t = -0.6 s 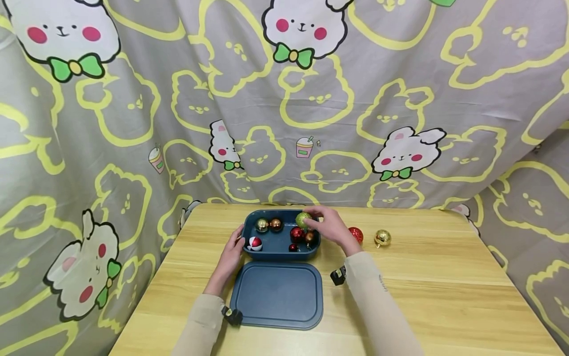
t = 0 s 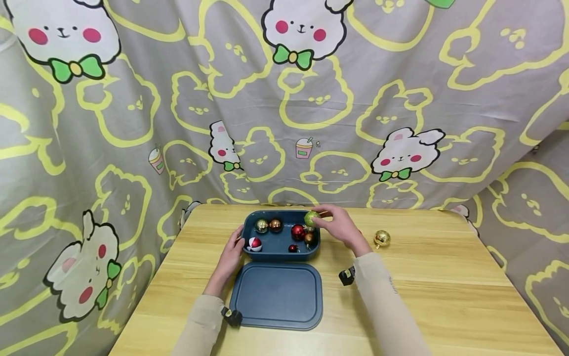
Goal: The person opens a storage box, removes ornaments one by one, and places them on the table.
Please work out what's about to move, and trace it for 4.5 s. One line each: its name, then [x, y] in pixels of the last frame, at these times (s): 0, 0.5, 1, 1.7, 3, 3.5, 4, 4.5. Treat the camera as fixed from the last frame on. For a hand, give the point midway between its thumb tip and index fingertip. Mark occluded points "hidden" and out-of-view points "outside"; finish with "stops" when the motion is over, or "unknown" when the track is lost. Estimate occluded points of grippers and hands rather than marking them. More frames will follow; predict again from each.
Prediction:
green glitter ball ornament: [312, 219] [332, 217] [355, 217] [385, 221] [395, 237] stops
right hand: [312, 215] [333, 215] [358, 213] [389, 216] [400, 233] [397, 236] [397, 236] [401, 231]

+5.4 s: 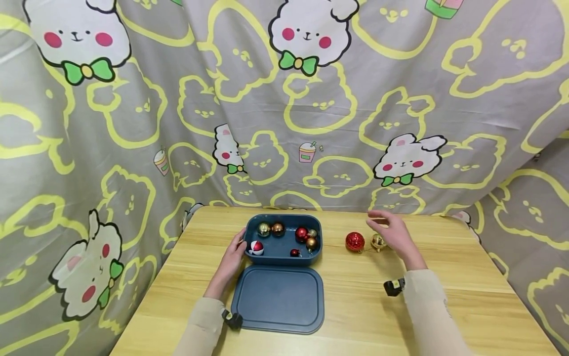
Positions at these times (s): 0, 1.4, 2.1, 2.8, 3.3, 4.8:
shiny red ball ornament: [301, 234] hidden [290, 236] [288, 239] [289, 233] [353, 218]
right hand: [370, 217] [294, 227] [287, 237] [284, 240] [287, 233] [354, 217]

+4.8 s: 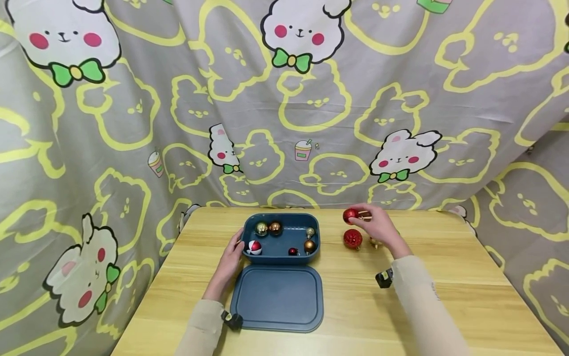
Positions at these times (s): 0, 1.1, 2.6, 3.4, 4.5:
shiny red ball ornament: [350, 216] [397, 224] [407, 238] [408, 239] [411, 246]
right hand: [351, 215] [399, 222] [411, 235] stops

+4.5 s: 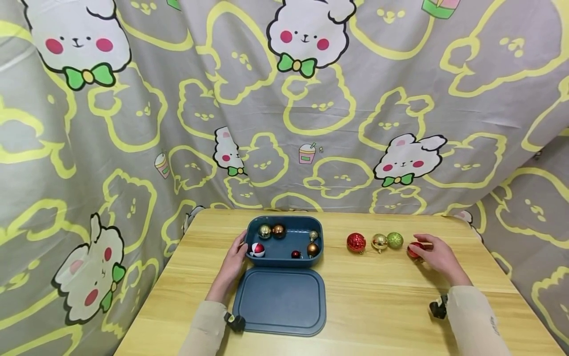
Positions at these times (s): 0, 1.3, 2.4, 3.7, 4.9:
small dark red ball ornament: [296, 255] [296, 255] [296, 255] [290, 255] [285, 245]
right hand: [415, 243] [336, 221] [289, 243] [287, 259] [283, 246]

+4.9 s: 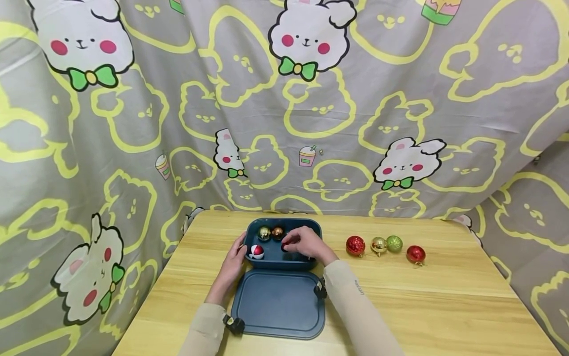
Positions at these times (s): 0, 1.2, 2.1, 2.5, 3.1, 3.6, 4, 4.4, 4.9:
small dark red ball ornament: [284, 247] [297, 233] [335, 230] [353, 230] [386, 237] [410, 240] [426, 244] [432, 248] [431, 253]
right hand: [283, 248] [297, 234] [336, 230] [355, 231] [388, 236] [412, 240] [428, 244] [435, 248] [435, 253]

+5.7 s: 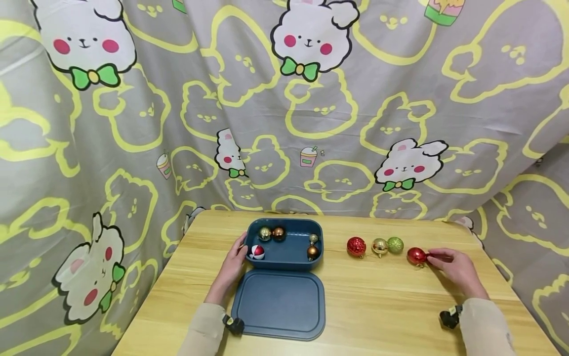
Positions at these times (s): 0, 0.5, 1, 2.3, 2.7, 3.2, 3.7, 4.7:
right hand: [431, 256] [432, 256] [441, 247] [324, 225] [295, 233] [268, 242] [260, 249] [255, 257]

